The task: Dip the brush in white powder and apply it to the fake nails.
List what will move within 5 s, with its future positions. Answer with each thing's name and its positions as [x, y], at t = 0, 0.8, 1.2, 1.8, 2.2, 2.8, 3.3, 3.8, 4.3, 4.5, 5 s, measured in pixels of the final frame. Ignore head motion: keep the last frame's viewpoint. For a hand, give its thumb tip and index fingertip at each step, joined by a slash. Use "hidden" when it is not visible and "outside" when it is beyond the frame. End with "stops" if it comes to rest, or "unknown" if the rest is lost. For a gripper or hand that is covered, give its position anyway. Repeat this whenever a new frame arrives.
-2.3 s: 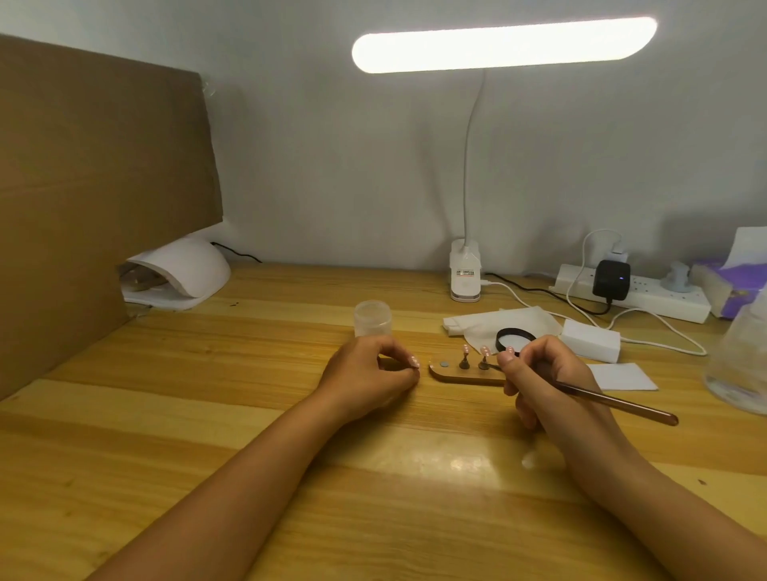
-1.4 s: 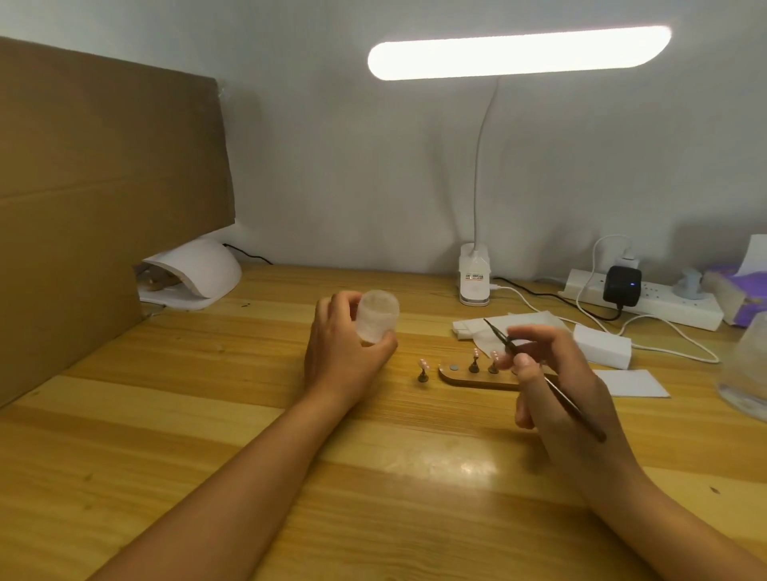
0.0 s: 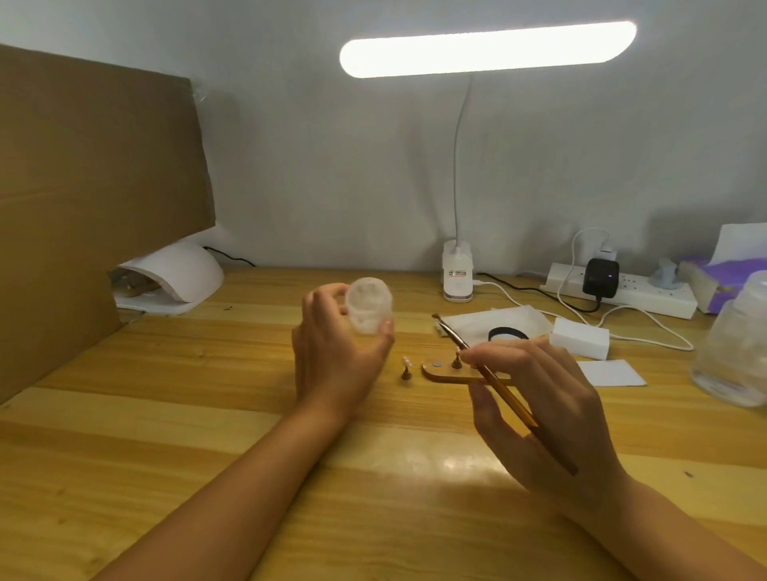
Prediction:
rose-gold nail brush: [506, 394] [541, 380] [542, 390] [535, 398] [534, 390] [534, 393] [536, 399] [530, 398] [541, 378] [537, 379] [534, 383]
small translucent jar: [368, 305] [352, 328] stops
fake nail on small metal stand: [406, 369] [406, 367] [444, 380] [444, 385] stops
left hand: [389, 320]/[347, 289] [416, 371]/[404, 361] [444, 384]/[442, 379] [444, 390]/[444, 384] stops
right hand: [468, 380]/[466, 355] [493, 351]/[488, 344] [475, 365]/[480, 372] [468, 389]/[478, 385] [469, 368]/[477, 376] [468, 374]/[474, 379] [465, 386]/[474, 387] [464, 383]/[474, 382] [482, 347]/[483, 369] [477, 349]/[479, 371] [473, 358]/[482, 375]

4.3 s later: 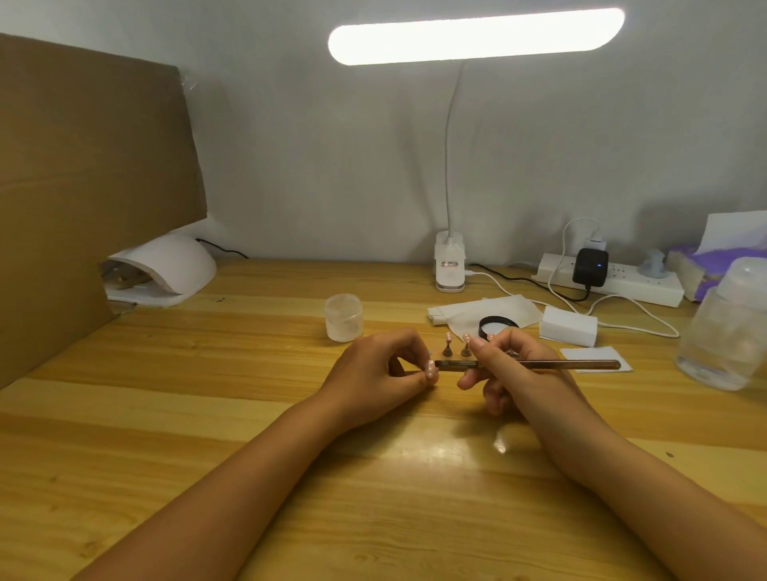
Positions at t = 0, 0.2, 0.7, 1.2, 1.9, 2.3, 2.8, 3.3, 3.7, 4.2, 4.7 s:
rose-gold nail brush: [527, 364] [524, 365] [521, 369] [529, 367] [525, 373] [563, 364] [570, 358] [569, 358] [565, 358] [562, 360] [579, 355]
wooden nail display base: [459, 362] [459, 362] [459, 362] [459, 362] [459, 362] [459, 362] [459, 362] [459, 362] [481, 361] [482, 364] [505, 363]
fake nail on small metal stand: [431, 373] [432, 375] [431, 374] [434, 367] [437, 364] [435, 340] [431, 341] [431, 344] [434, 338] stops
fake nail on small metal stand: [448, 346] [448, 346] [448, 346] [448, 346] [448, 346] [448, 346] [448, 346] [448, 346] [449, 344] [457, 343] [496, 381]
left hand: [437, 375]/[431, 370] [439, 377]/[433, 371] [436, 380]/[431, 372] [437, 376]/[432, 371] [437, 374]/[433, 368] [437, 340]/[432, 341] [438, 345]/[434, 344] [449, 351]/[435, 338] [453, 352]/[446, 335] [461, 356]/[456, 340] [493, 387]/[489, 378]
right hand: [471, 335]/[472, 357] [465, 337]/[468, 358] [462, 346]/[470, 362] [471, 341]/[476, 357] [460, 353]/[469, 362] [505, 320]/[509, 323] [520, 313]/[522, 310] [520, 313]/[521, 309] [515, 313]/[514, 311] [512, 316]/[511, 314] [529, 315]/[519, 314]

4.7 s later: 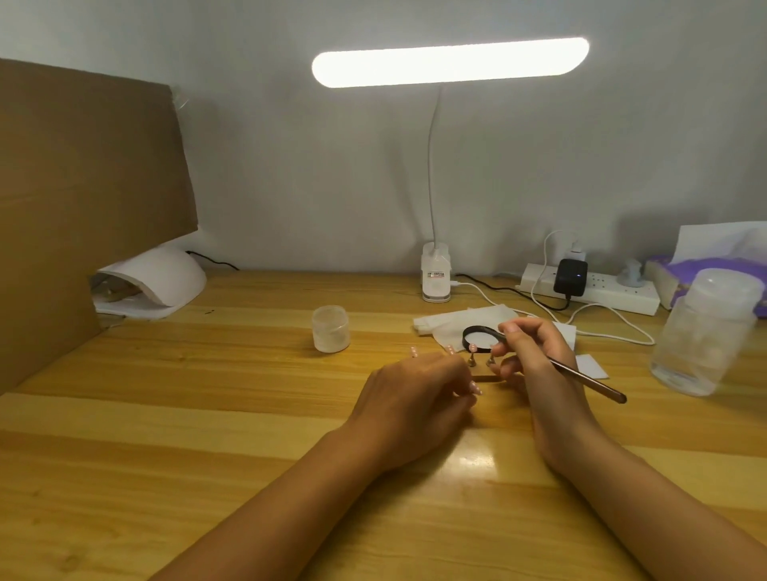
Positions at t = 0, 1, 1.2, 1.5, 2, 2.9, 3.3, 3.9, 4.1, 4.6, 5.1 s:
rose-gold nail brush: [555, 363] [540, 367] [514, 368] [499, 374] [472, 404] [483, 392] [509, 366] [539, 366] [531, 369] stops
small translucent jar: [331, 328] [329, 328] [329, 327] [340, 334] [414, 344] [425, 344] [341, 325] [332, 333] stops
wooden nail display base: [481, 373] [449, 363] stops
fake nail on small metal stand: [475, 389] [438, 381] stops
left hand: [474, 396]/[470, 387] [380, 333]/[378, 313] [346, 333]/[300, 295] [358, 342]/[326, 315] [426, 365]/[397, 324] [433, 366]/[405, 321] [361, 326]/[319, 314] [448, 385]/[437, 372] [447, 381]/[444, 377] stops
right hand: [507, 324]/[499, 324] [480, 334]/[489, 342] [469, 342]/[475, 337] [464, 350]/[469, 343] [437, 374]/[458, 378] [450, 360]/[468, 369] [473, 335]/[469, 333] [481, 337]/[481, 344] [470, 337]/[474, 343] [461, 349]/[471, 364] [464, 365]/[472, 372]

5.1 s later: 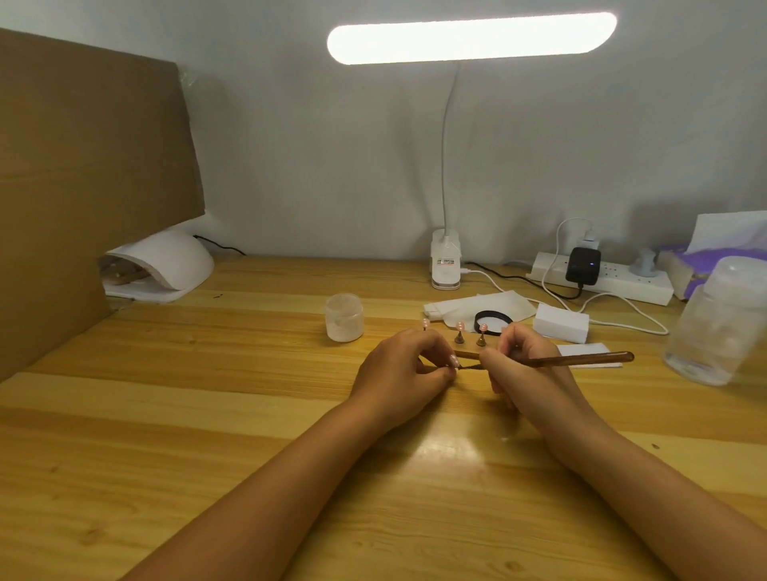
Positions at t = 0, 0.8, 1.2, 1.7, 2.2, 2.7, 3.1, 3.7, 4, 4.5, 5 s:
right hand: [477, 351]/[485, 358] [480, 330]/[485, 342] [474, 347]/[480, 356] [472, 354]/[480, 361] [476, 331]/[486, 339] [473, 343]/[481, 357] [485, 337]/[492, 350] [482, 335]/[492, 346] [474, 345]/[479, 356] [469, 356]/[476, 363] [466, 346]/[475, 358]

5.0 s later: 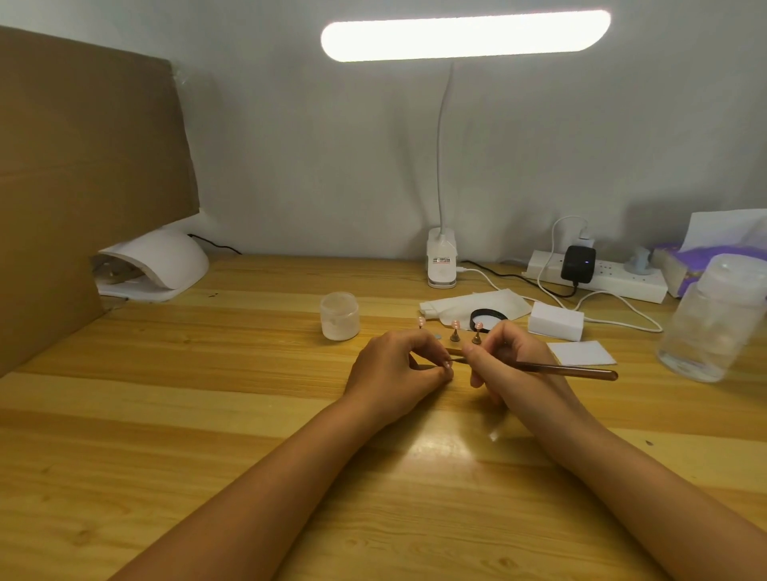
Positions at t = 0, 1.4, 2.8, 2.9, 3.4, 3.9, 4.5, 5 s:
rose-gold nail brush: [535, 367] [542, 360] [507, 365] [508, 365] [504, 370] [504, 371] [494, 375] [490, 381]
fake nail on small metal stand: [447, 368] [449, 362] [460, 349] stops
left hand: [453, 369]/[454, 364] [453, 371]/[456, 363] [435, 353]/[421, 323] [438, 353]/[407, 314] [449, 357]/[423, 337] [451, 361]/[438, 332] [451, 363]/[440, 332] [461, 370]/[449, 335]
right hand: [462, 344]/[470, 356] [472, 352]/[484, 354] [462, 346]/[474, 321] [461, 345]/[475, 319] [460, 349]/[473, 321] [459, 347]/[473, 320] [456, 354]/[467, 318] [456, 357]/[462, 324]

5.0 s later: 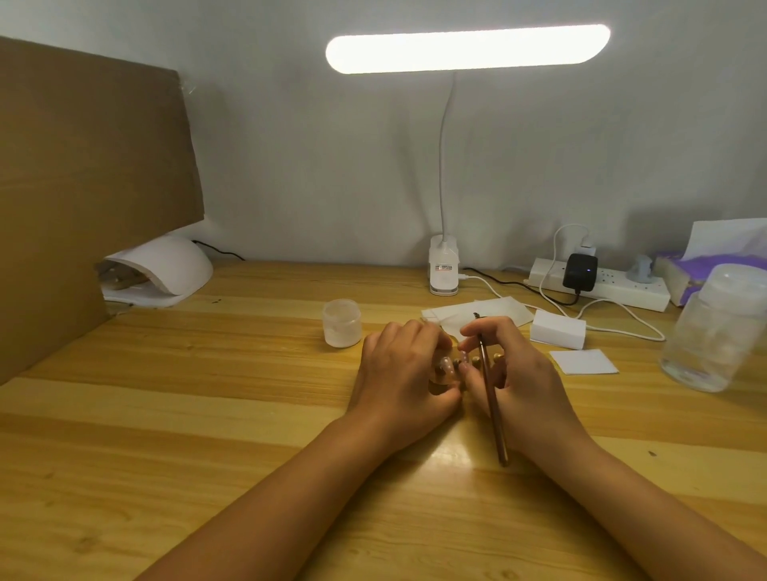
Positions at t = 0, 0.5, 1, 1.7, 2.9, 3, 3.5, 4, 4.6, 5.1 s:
rose-gold nail brush: [491, 389] [491, 382] [488, 385] [482, 387] [472, 397] [472, 397] [466, 387] [529, 392] [501, 362] [493, 361]
small translucent jar: [342, 323] [342, 323] [342, 323] [342, 323] [342, 319] [346, 322] [403, 326] [424, 339] [435, 339] [438, 343]
wooden nail display base: [461, 365] [462, 363] [462, 364] [454, 362] [448, 351] [448, 351] [448, 351] hidden hidden hidden
fake nail on small metal stand: [460, 358] [437, 347] [437, 347] [437, 347] [437, 347] [437, 347] [437, 347] hidden hidden hidden
fake nail on small metal stand: [461, 345] [461, 345] [461, 345] [465, 359] [458, 372] [459, 373] [460, 373] [459, 380] stops
left hand: [463, 378]/[451, 343] [446, 365]/[440, 330] [450, 364]/[439, 320] [444, 360]/[420, 321] [362, 326]/[313, 303] [365, 325]/[316, 305] [435, 339]/[386, 304] [456, 358]/[411, 312] [461, 358]/[418, 316] [464, 363]/[425, 316]
right hand: [458, 365]/[463, 333] [469, 368]/[469, 328] [475, 370]/[470, 328] [461, 368]/[467, 336] [454, 379]/[457, 343] [455, 379]/[457, 343] [443, 381]/[454, 337] [484, 348]/[453, 323] [465, 354]/[469, 342] [458, 353]/[464, 351]

